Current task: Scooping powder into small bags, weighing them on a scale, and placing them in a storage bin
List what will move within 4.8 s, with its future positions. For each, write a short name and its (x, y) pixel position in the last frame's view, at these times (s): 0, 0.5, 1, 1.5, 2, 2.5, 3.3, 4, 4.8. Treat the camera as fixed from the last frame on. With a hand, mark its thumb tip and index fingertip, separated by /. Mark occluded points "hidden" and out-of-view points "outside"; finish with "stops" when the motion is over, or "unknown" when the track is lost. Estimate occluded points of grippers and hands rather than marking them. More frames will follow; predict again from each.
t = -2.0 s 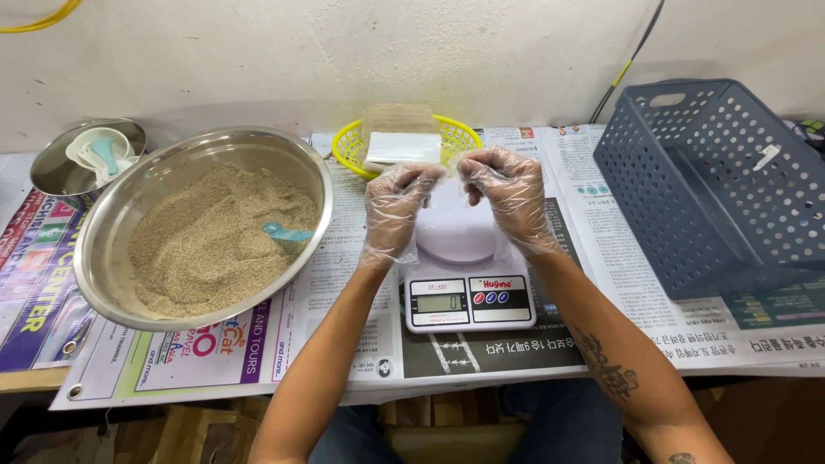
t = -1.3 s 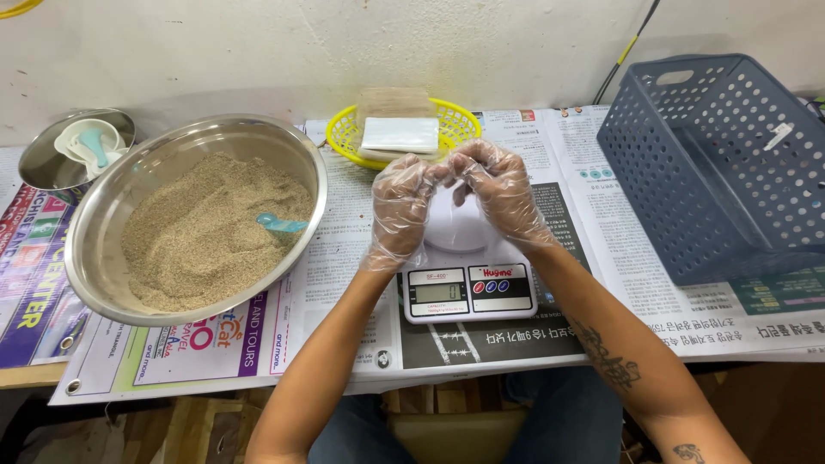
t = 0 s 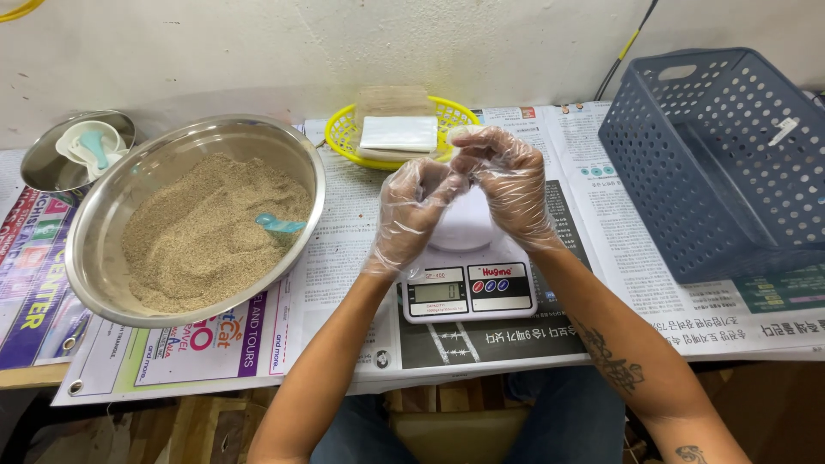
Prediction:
small clear plastic bag: (451, 170) (446, 173) (431, 179) (423, 183) (419, 188) (424, 194) (425, 198) (412, 185) (165, 220)
left hand: (463, 177)/(451, 181) (448, 168)/(445, 177) (446, 173)/(435, 166) (436, 170)/(422, 174) (418, 171)/(419, 168) (435, 176)/(420, 187) (444, 183)/(422, 182) (427, 172)/(403, 184) (160, 210)/(134, 236)
right hand: (451, 158)/(457, 137) (444, 159)/(454, 154) (436, 183)/(435, 179) (433, 192)/(424, 183) (433, 187)/(428, 181) (434, 202)/(420, 194) (422, 217)/(425, 200) (449, 188)/(445, 171) (264, 258)/(269, 235)

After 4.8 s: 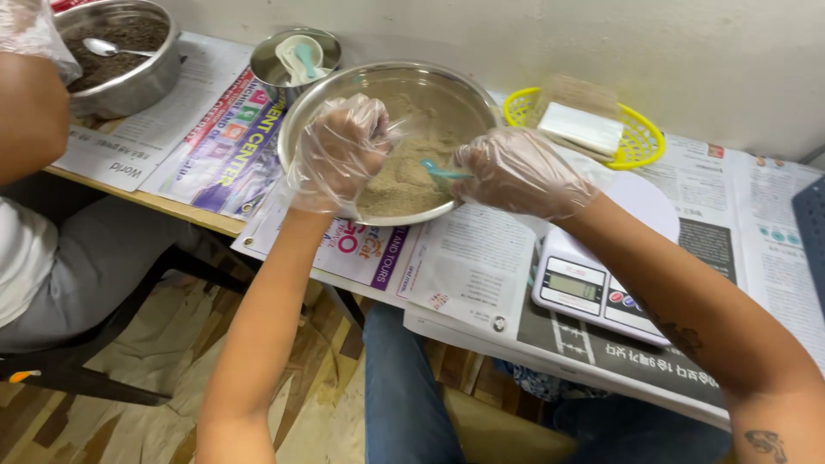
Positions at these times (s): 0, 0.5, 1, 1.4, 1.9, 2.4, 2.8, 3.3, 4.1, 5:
small clear plastic bag: (391, 131) (374, 124) (376, 123) (366, 111) (366, 117) (371, 120) (375, 128) (379, 130) (371, 124) (363, 93)
light blue measuring scoop: (447, 173) (447, 134) (442, 127) (427, 130) (433, 120) (436, 133) (453, 127) (467, 101) (394, 118) (422, 195)
left hand: (390, 122)/(365, 136) (376, 112)/(353, 129) (375, 117)/(360, 133) (346, 104)/(344, 123) (346, 105)/(342, 127) (351, 111)/(345, 129) (354, 122)/(345, 137) (352, 119)/(345, 134) (379, 128)/(340, 122) (382, 82)/(418, 99)
right hand: (459, 191)/(465, 174) (469, 117)/(475, 133) (458, 95)/(463, 118) (435, 106)/(435, 121) (433, 102)/(435, 119) (430, 109)/(425, 113) (473, 95)/(468, 104) (504, 85)/(492, 89) (413, 120)/(398, 107) (412, 212)/(424, 195)

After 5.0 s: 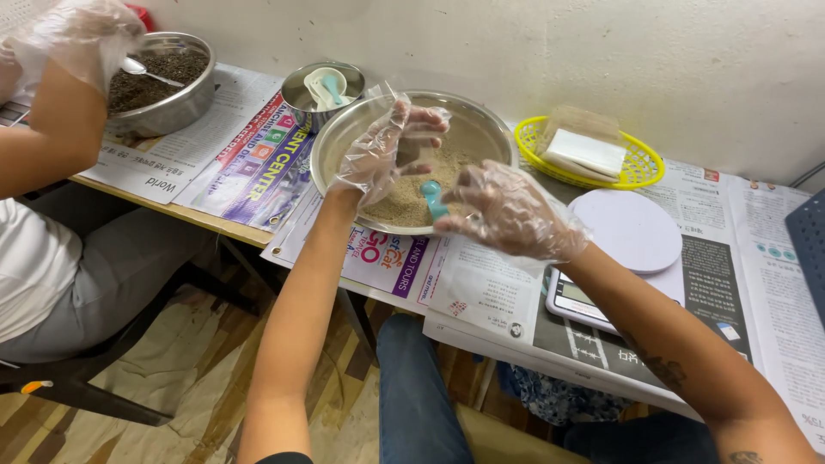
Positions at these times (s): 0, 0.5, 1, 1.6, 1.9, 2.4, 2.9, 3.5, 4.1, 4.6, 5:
small clear plastic bag: (389, 113) (543, 156) (655, 187) (663, 199) (646, 212) (638, 210) (638, 214) (639, 212) (641, 220) stops
left hand: (408, 103)/(437, 120) (575, 127)/(565, 91) (649, 197)/(657, 190) (647, 196)/(641, 186) (631, 207)/(632, 201) (626, 221)/(624, 209) (638, 207)/(637, 198) (634, 194)/(629, 190) (603, 160)/(606, 172) stops
right hand: (434, 217)/(443, 204) (549, 159)/(552, 147) (668, 197)/(670, 188) (671, 195)/(674, 185) (651, 212)/(656, 205) (645, 218)/(653, 212) (643, 217)/(649, 213) (648, 212)/(649, 211) (658, 229)/(662, 204) (676, 218)/(672, 217) (690, 213)/(684, 216)

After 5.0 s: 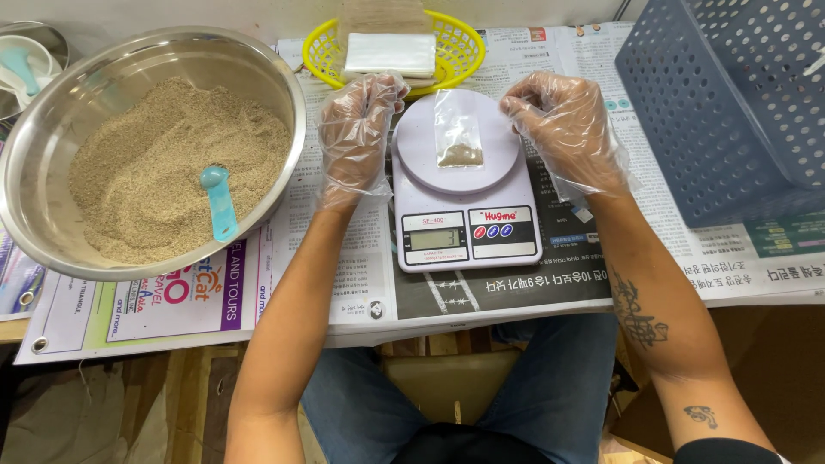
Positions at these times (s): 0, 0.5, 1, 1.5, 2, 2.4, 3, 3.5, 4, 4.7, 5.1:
small clear plastic bag: (458, 130) (458, 130) (458, 130) (459, 145) (459, 134) (473, 130) outside (786, 3) (764, 7) outside outside
left hand: (389, 79)/(403, 88) (390, 80)/(405, 88) (405, 106)/(406, 88) (450, 124)/(414, 61) (461, 131)/(452, 107) (471, 124)/(471, 116) outside outside (715, 20)/(716, 4) outside outside
right hand: (508, 103)/(504, 108) (508, 102)/(504, 109) (505, 103)/(498, 103) (482, 126)/(488, 78) (463, 138)/(467, 121) (472, 126)/(474, 114) outside (813, 3)/outside (802, 0)/outside (687, 43)/(688, 42) (685, 50)/(689, 44)

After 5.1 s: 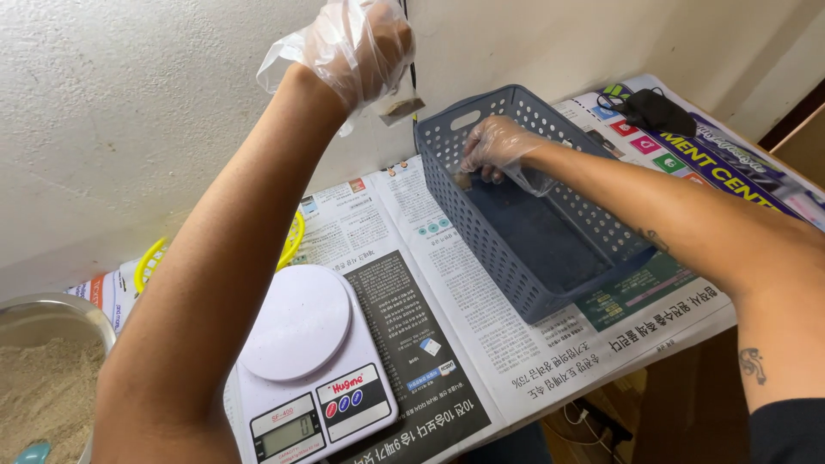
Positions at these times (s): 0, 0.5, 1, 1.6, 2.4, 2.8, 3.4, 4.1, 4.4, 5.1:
small clear plastic bag: (398, 93) (367, 167) (287, 260) (57, 377) outside outside outside outside outside outside
light blue measuring scoop: (31, 455) (31, 455) (31, 455) (31, 455) (21, 460) (85, 369) outside outside outside (43, 325)
left hand: (353, 23)/(350, 21) (359, 165)/(363, 148) (256, 292)/(191, 233) (53, 404)/(53, 389) outside outside outside outside outside outside
right hand: (463, 168)/(464, 162) (412, 164)/(408, 142) (280, 304)/(269, 298) (118, 388)/(130, 398) outside (78, 394)/(41, 402) outside outside outside (46, 336)/(37, 332)

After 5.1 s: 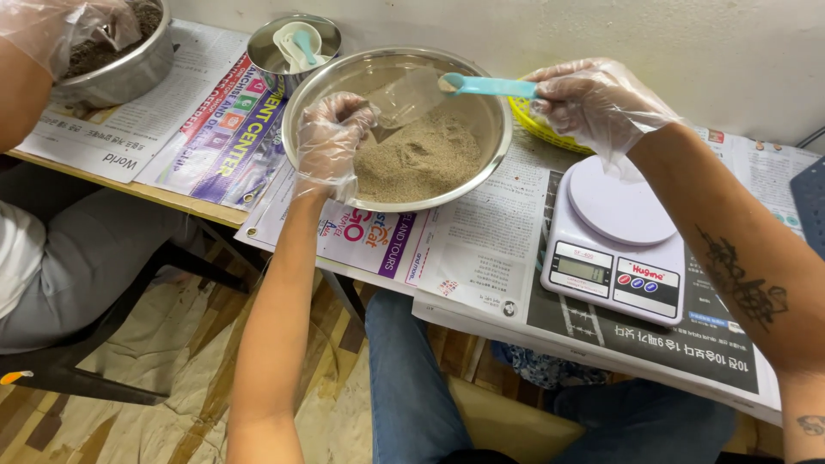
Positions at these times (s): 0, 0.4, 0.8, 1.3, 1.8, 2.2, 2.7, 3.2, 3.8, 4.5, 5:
small clear plastic bag: (400, 101) (364, 76) (429, 77) (637, 111) (718, 145) (682, 149) (655, 184) (650, 184) (648, 193) (640, 188) (640, 188)
light blue measuring scoop: (490, 86) (435, 157) (431, 180) stops
left hand: (374, 113)/(372, 108) (361, 100)/(350, 94) (433, 109)/(424, 93) (629, 145)/(623, 127) (702, 157)/(698, 143) (674, 134)/(669, 123) (641, 194)/(634, 177) (641, 187)/(642, 177) (640, 179)/(635, 184) (602, 150)/(598, 150) (601, 140)/(631, 132)
right hand: (537, 91)/(527, 85) (502, 151)/(488, 150) (473, 139)/(475, 125) (649, 128)/(650, 119) (713, 157)/(715, 145) (690, 145)/(692, 138) (656, 192)/(663, 183) (653, 185)/(659, 183) (655, 194)/(657, 194) (667, 184)/(682, 171) (779, 130)/(745, 150)

